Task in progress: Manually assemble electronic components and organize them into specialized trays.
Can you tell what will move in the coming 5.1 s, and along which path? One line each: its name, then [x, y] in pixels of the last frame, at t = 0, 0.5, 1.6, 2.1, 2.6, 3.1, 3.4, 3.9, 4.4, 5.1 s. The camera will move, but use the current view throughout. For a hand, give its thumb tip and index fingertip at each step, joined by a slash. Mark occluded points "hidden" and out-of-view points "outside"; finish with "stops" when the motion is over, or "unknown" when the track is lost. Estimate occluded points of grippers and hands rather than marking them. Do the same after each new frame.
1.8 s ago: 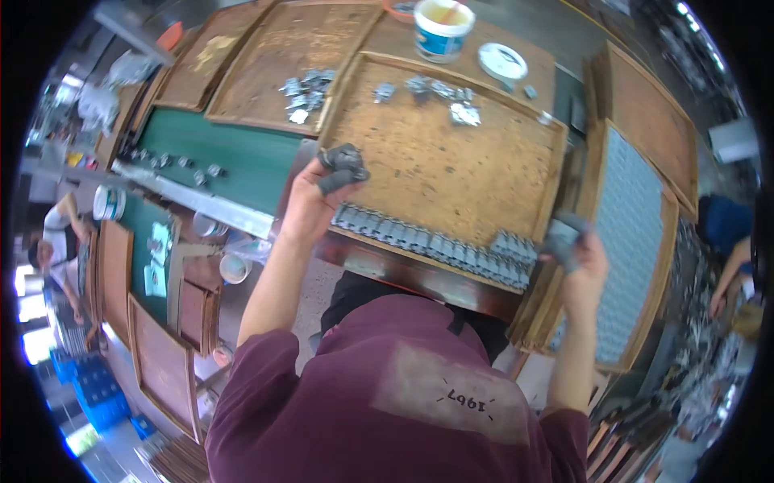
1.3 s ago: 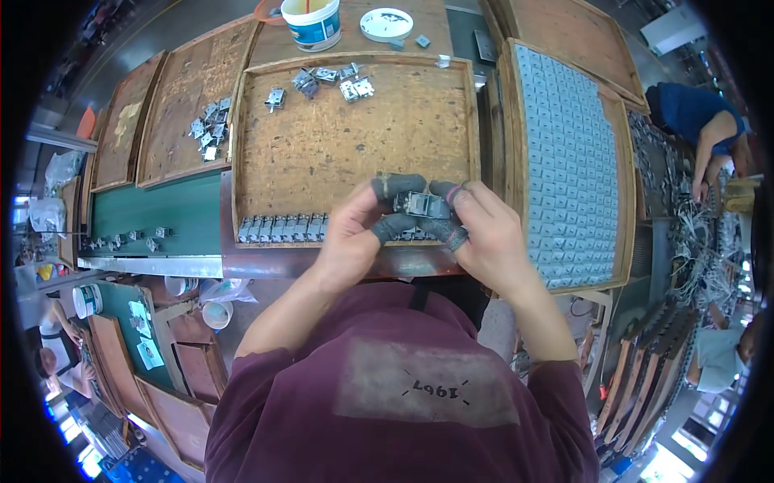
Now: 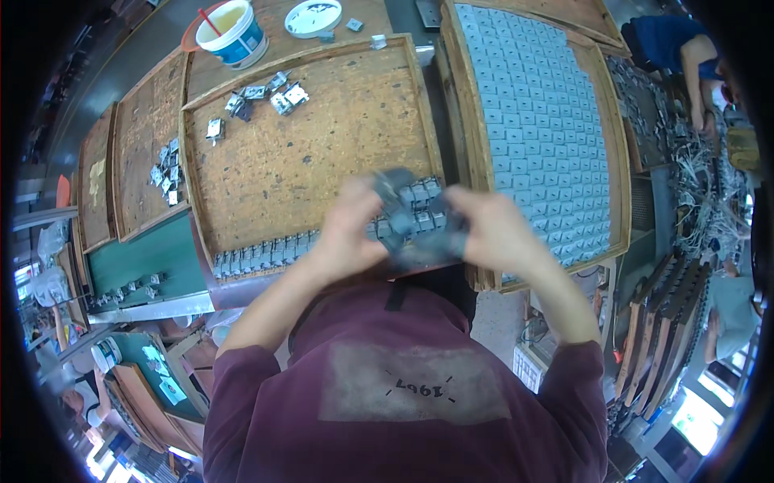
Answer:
small metal component: [402, 217] [367, 205] [374, 203] stops
grey plastic cover: [404, 221] [367, 203] [375, 200] stops
small metal component: [282, 104] [282, 104] [268, 124] [280, 167] [345, 234] [370, 230] [356, 213] [342, 196] [360, 206] [360, 206]
grey plastic cover: hidden hidden [499, 143] [386, 175] [387, 233] [389, 238] [366, 216] [343, 195] [360, 204] [360, 204]
small metal component: [296, 95] [296, 95] [296, 95] [296, 95] [296, 95] [296, 95] [296, 95] [296, 95] [305, 123] [296, 143]
left hand: [401, 229]/[406, 185] [356, 220]/[365, 202] [278, 143]/[272, 123] [294, 173]/[283, 141] [357, 244]/[355, 199] [395, 247]/[377, 186] [409, 273]/[402, 217] [332, 207]/[346, 184] [321, 171]/[317, 148] [305, 139]/[312, 121]
right hand: [424, 239]/[447, 216] [588, 77]/[583, 79] [498, 131]/[496, 119] [384, 171]/[384, 151] [405, 240]/[410, 213] [396, 243]/[408, 217] [389, 273]/[409, 244] [611, 115]/[605, 112] [586, 86]/[585, 84] [546, 129]/[541, 116]

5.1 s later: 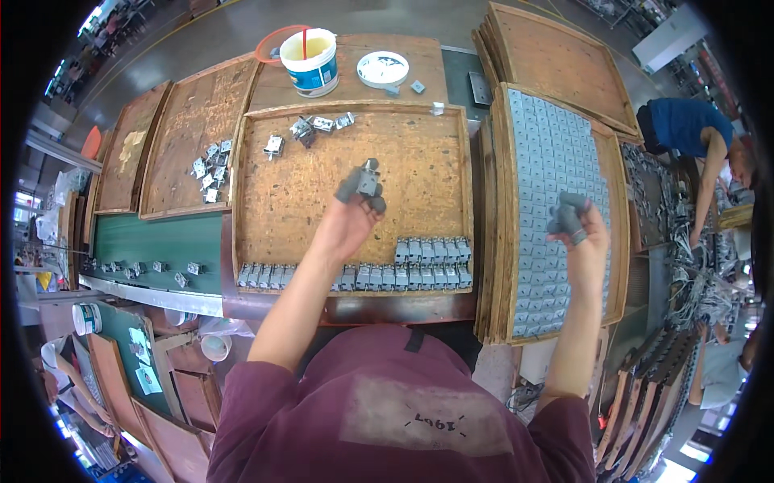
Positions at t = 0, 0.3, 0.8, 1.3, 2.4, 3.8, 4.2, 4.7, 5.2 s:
small metal component: [368, 180] [390, 219] [403, 258] [423, 260] [372, 233] [391, 248] stops
grey plastic cover: [568, 215] [512, 219] [437, 264] [436, 262] [375, 232] [391, 246] stops
small metal component: hidden hidden hidden hidden hidden [299, 240] [385, 270] [398, 259] [381, 248]
grey plastic cover: hidden hidden hidden hidden hidden [436, 261] [410, 271] [413, 260] [388, 248]
left hand: [368, 179]/[375, 165] [402, 232]/[405, 199] [399, 269]/[409, 236] [412, 283]/[420, 229] [352, 244]/[372, 225] [298, 255]/[294, 225] [385, 286]/[391, 249] [401, 285]/[400, 239] [432, 307]/[433, 248]
right hand: [569, 206]/[565, 196] [509, 222]/[513, 202] [441, 272]/[452, 249] [447, 268]/[444, 247] [620, 199]/[617, 197] [436, 263]/[437, 243] [421, 283]/[422, 261] [430, 272]/[427, 252] [414, 300]/[428, 282]

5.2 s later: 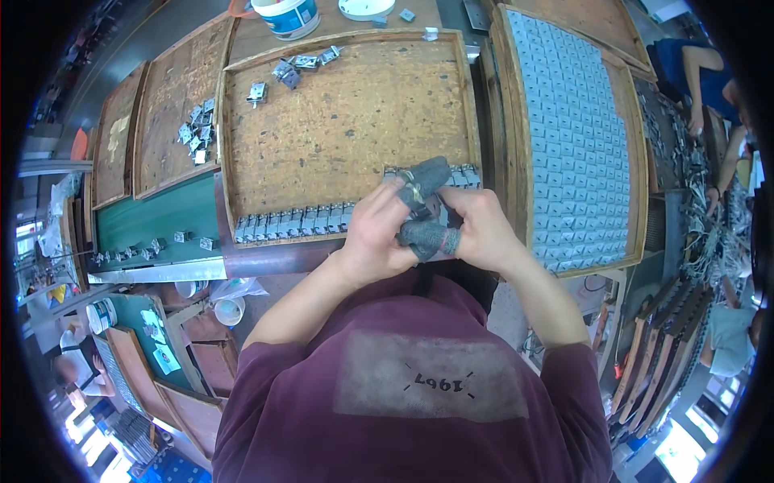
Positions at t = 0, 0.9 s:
small metal component: [379, 181] [360, 173]
grey plastic cover: [387, 180] [360, 170]
left hand: [438, 241]/[434, 174] [343, 181]/[360, 163]
right hand: [417, 235]/[432, 214] [617, 116]/[615, 114]

